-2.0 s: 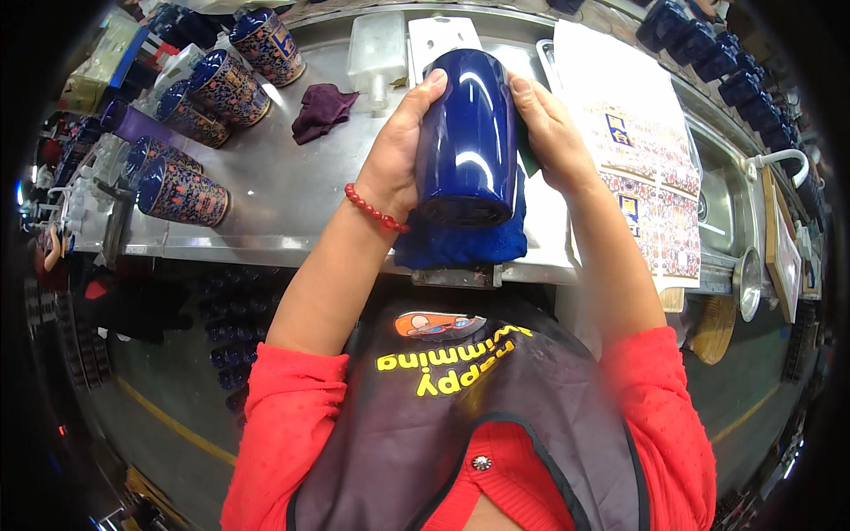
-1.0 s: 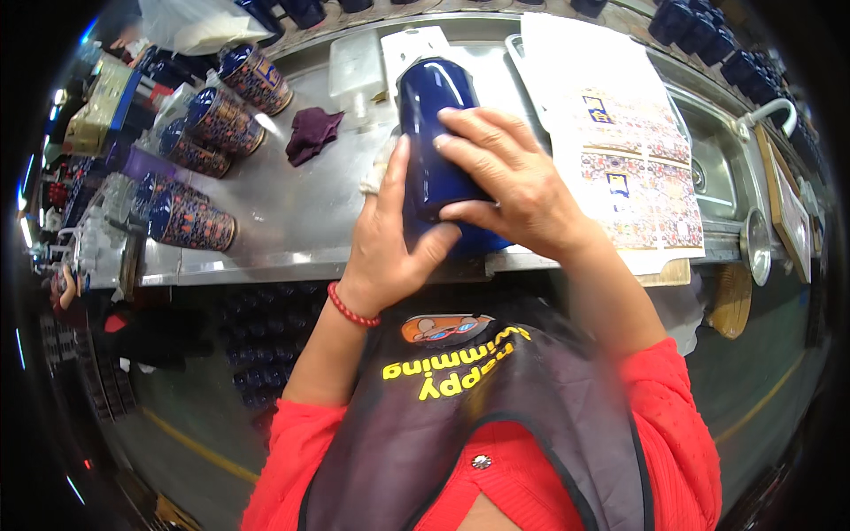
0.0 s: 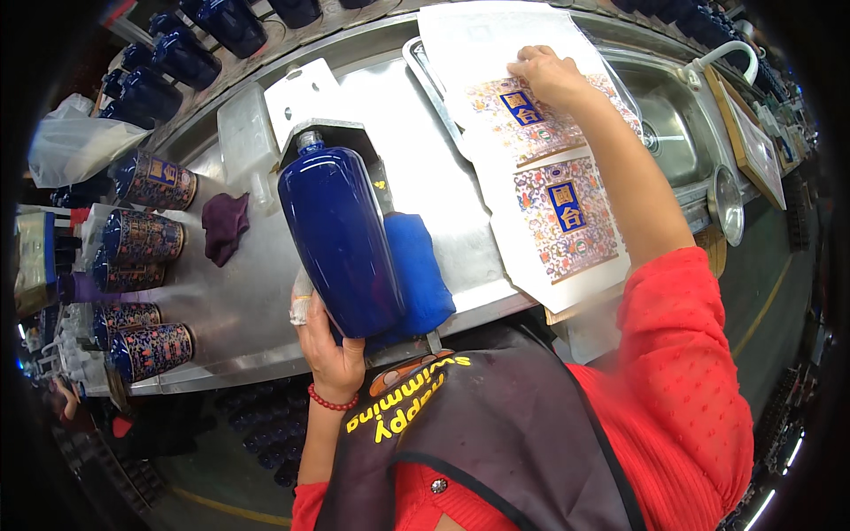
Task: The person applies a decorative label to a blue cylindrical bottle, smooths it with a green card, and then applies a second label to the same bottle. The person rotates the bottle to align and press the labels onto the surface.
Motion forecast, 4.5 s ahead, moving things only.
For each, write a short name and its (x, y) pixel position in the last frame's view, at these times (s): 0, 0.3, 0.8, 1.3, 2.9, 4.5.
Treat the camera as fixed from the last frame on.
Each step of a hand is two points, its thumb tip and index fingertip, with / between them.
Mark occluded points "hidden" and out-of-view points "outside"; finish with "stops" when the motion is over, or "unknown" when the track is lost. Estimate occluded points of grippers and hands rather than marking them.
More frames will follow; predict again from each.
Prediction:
blue ceramic bottle: (340, 239) (340, 242) (351, 241) (354, 237) (323, 293) (338, 237)
ornate floral label with gold characters: (522, 109) (523, 110) (527, 112) (529, 111) (382, 371) (337, 240)
left hand: (361, 327)/(322, 279) (364, 329)/(322, 283) (374, 328)/(322, 281) (385, 326)/(314, 271) (335, 323)/(348, 275) (335, 254)/(292, 180)
right hand: (534, 77)/(511, 68) (518, 83)/(488, 77) (511, 85)/(513, 79) (520, 90)/(523, 83) (460, 320)/(471, 337) (371, 231)/(366, 152)

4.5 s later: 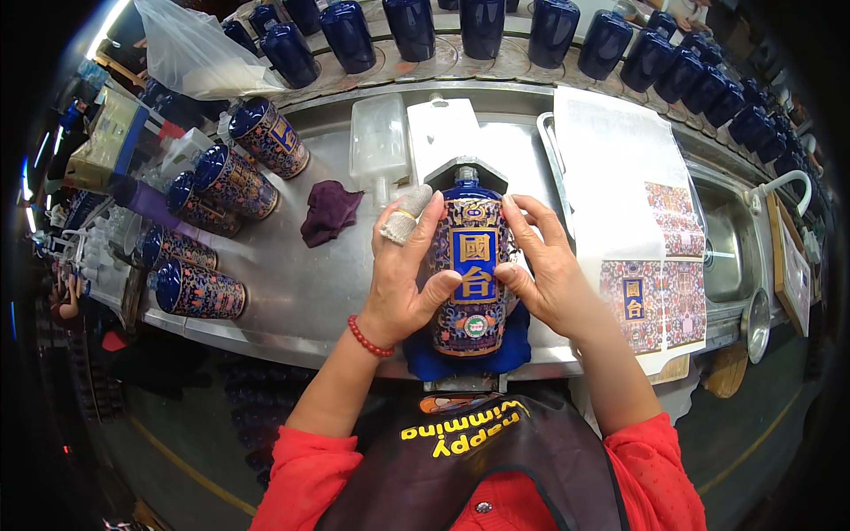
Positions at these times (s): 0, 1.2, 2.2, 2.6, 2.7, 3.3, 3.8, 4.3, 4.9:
left hand: (464, 279)/(438, 200) (454, 332)/(440, 216) (452, 331)/(431, 216) (453, 329)/(431, 213) (453, 329)/(432, 213) (449, 341)/(437, 217) (446, 346)/(435, 218) (445, 332)/(432, 213) (453, 325)/(433, 204)
right hand: (492, 270)/(506, 202) (493, 336)/(501, 220) (491, 336)/(503, 220) (492, 325)/(504, 215) (492, 325)/(503, 216) (496, 343)/(504, 210) (497, 343)/(503, 213) (499, 345)/(507, 212) (495, 335)/(506, 208)

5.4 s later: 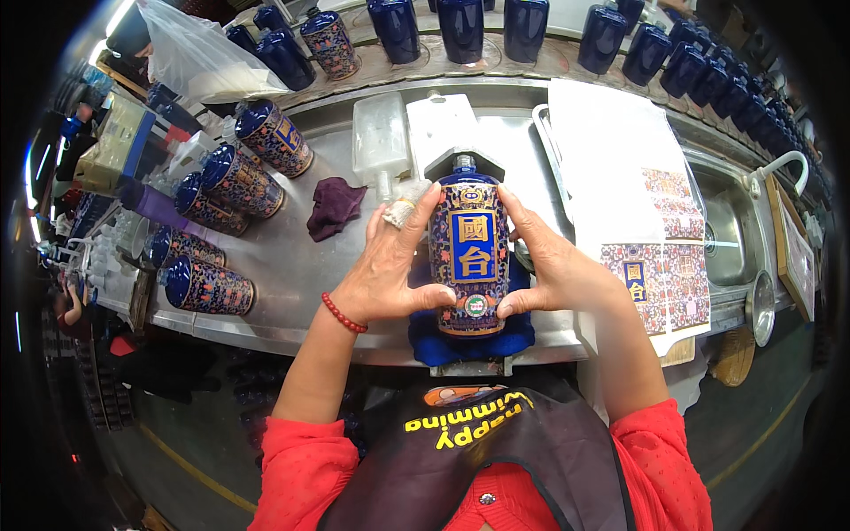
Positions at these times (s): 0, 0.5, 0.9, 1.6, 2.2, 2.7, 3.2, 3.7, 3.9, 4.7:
green squeegee card: hidden (464, 283) (472, 363) (506, 284) (510, 247) (502, 255) (493, 265) (526, 196) (512, 209) (455, 299)
left hand: (457, 310)/(433, 189) (450, 329)/(401, 210) (468, 332)/(408, 246) (495, 352)/(451, 253) (489, 310)/(452, 218) (421, 306)/(420, 238) (453, 351)/(440, 250) (459, 267)/(455, 182) (462, 257)/(453, 178) (426, 246)/(407, 174)
right hand: (503, 313)/(505, 194) (487, 283)/(498, 275) (481, 334)/(492, 324) (507, 277)/(510, 273) (510, 231)/(512, 222) (447, 223)/(452, 211) (500, 281)/(498, 266) (520, 175)/(516, 176) (511, 188)/(510, 195) (477, 275)/(476, 264)

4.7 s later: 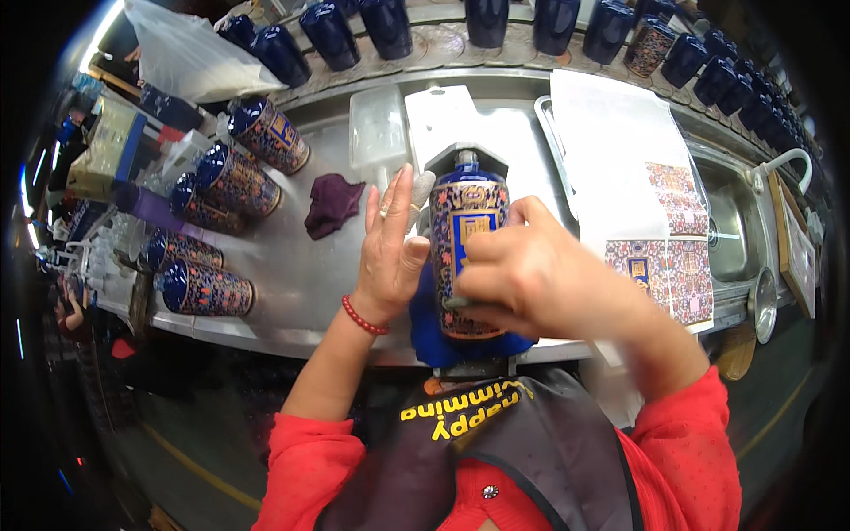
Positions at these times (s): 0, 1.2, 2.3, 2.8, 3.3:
ornate floral label with gold characters: (474, 251) (468, 244) (491, 248) (489, 236) (498, 241)
green squeegee card: (460, 303) (527, 276) (537, 304) (539, 294) (535, 297)
left hand: (428, 247)/(408, 170) (480, 334)/(422, 251) (475, 315)/(423, 238) (527, 348)/(484, 260) (542, 294)/(483, 201)
right hand: (481, 275)/(480, 265) (520, 316)/(516, 303) (539, 287)/(534, 282) (541, 281)/(538, 271) (541, 283)/(537, 269)

